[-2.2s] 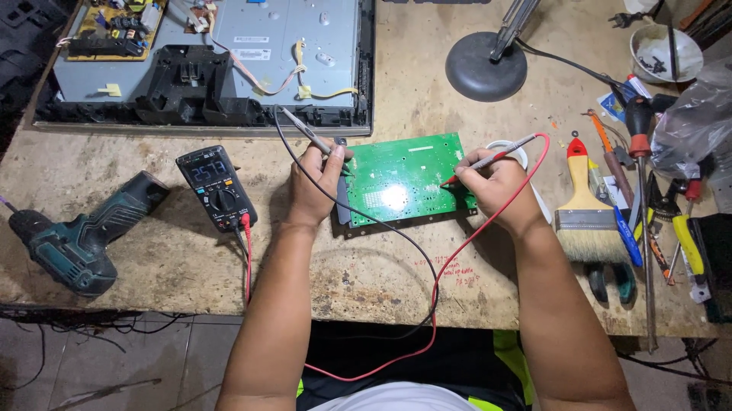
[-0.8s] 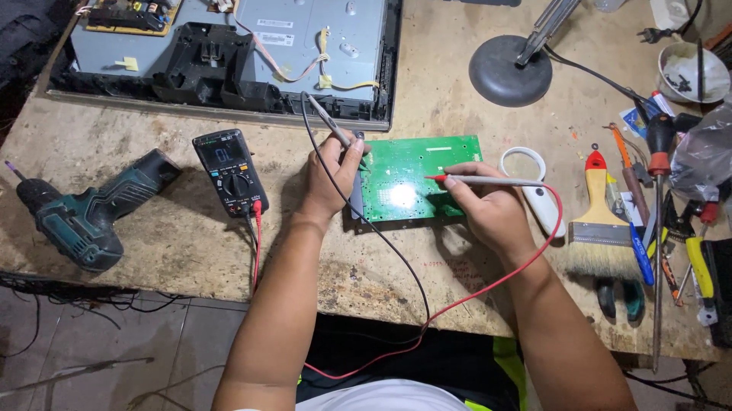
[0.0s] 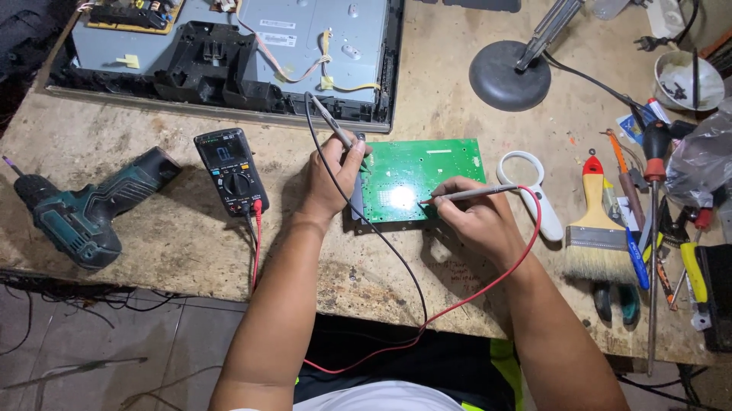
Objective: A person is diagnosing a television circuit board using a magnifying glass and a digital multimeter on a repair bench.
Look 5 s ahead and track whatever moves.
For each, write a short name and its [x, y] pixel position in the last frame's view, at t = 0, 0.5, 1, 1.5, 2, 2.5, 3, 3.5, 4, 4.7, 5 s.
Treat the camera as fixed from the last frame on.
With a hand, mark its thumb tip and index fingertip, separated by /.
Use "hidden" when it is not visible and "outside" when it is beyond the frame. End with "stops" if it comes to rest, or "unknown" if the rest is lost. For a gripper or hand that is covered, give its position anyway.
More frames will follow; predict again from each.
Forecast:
multimeter probe with red lead: [471, 194] [470, 193] [470, 192] [470, 192] [469, 192] [469, 193] [462, 203] [463, 194] [434, 189] [434, 189] [432, 175]
right hand: [437, 201]/[433, 198] [437, 202]/[434, 199] [438, 201]/[433, 197] [439, 201]/[435, 197] [439, 201]/[432, 196] [439, 202]/[432, 198] [425, 215]/[419, 209] [438, 188]/[434, 179] [410, 187]/[406, 178] [411, 186]/[404, 177] [406, 178]/[404, 170]

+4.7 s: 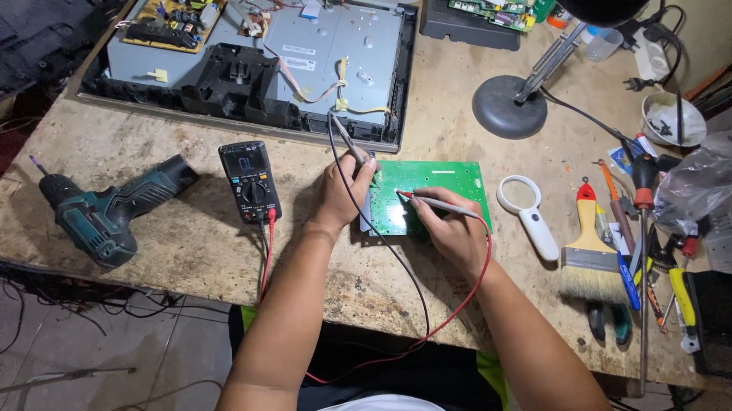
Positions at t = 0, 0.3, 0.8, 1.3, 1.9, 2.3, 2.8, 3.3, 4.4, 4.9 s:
multimeter probe with red lead: [439, 204] [438, 192] [436, 197] [438, 196] [440, 196] [451, 192] [449, 191] [449, 192] [451, 190] [514, 190]
multimeter probe with black lead: [350, 142] [350, 143] [350, 143] [349, 144] [349, 144] [349, 142] [349, 143] [348, 144] [348, 145] [342, 174]
left hand: [373, 160]/[373, 167] [374, 160]/[373, 165] [376, 161]/[372, 165] [373, 161]/[372, 166] [373, 161]/[373, 166] [372, 160]/[372, 166] [373, 160]/[371, 166] [373, 160]/[371, 166] [373, 161]/[372, 168] [348, 156]/[355, 158]
right hand: [418, 200]/[412, 192] [414, 193]/[412, 186] [413, 195]/[411, 190] [414, 195]/[414, 190] [417, 193]/[415, 188] [426, 189]/[425, 187] [423, 190]/[422, 186] [422, 190]/[422, 187] [425, 187]/[424, 182] [522, 187]/[504, 172]

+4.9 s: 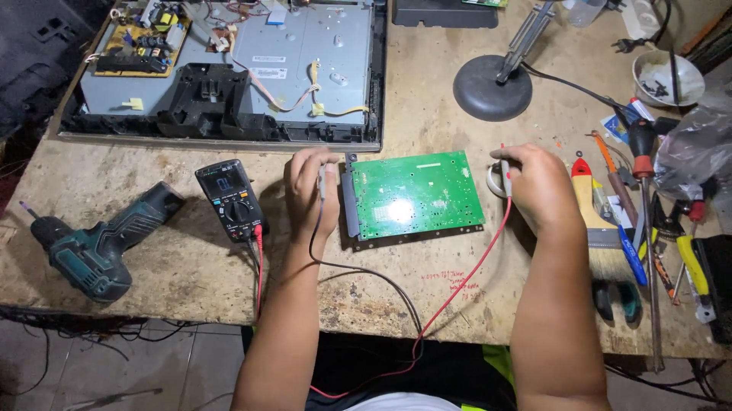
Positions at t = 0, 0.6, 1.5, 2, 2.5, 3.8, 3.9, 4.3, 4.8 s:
green circuit board: [412, 195] [412, 195] [410, 194] [437, 133] [415, 136] [417, 149] stops
multimeter probe with red lead: [506, 174] [505, 196] [508, 158] hidden hidden hidden hidden hidden hidden
multimeter probe with black lead: [321, 183] [328, 185] [341, 232] stops
left hand: [328, 162]/[335, 164] [339, 168]/[348, 164] [342, 196]/[340, 190] [337, 157]/[355, 155] [338, 157]/[325, 138] [359, 171]/[330, 130] stops
right hand: [513, 170]/[493, 156] [523, 166]/[511, 165] [468, 172]/[469, 174] [514, 145]/[511, 116] [483, 144]/[498, 123] [444, 154]/[491, 120] [443, 158]/[491, 121] stops

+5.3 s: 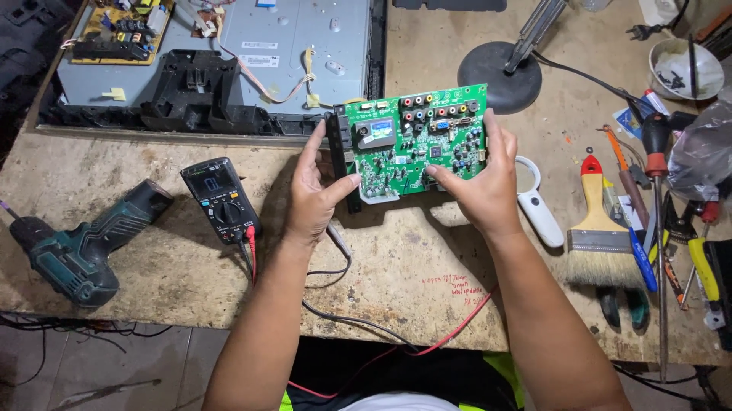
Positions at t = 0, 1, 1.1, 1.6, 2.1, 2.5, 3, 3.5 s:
green circuit board: [412, 143] [401, 148] stops
left hand: [362, 176]/[316, 116] [353, 175]/[315, 125] [350, 174]/[311, 122] [351, 175]/[313, 124] [344, 171]/[307, 117] [348, 175]/[309, 115] stops
right hand: [430, 169]/[489, 112] [456, 164]/[476, 118] [451, 170]/[471, 122] [458, 170]/[472, 124] [454, 168]/[474, 118] [441, 171]/[476, 128] [454, 154]/[483, 125] [446, 162]/[478, 123]

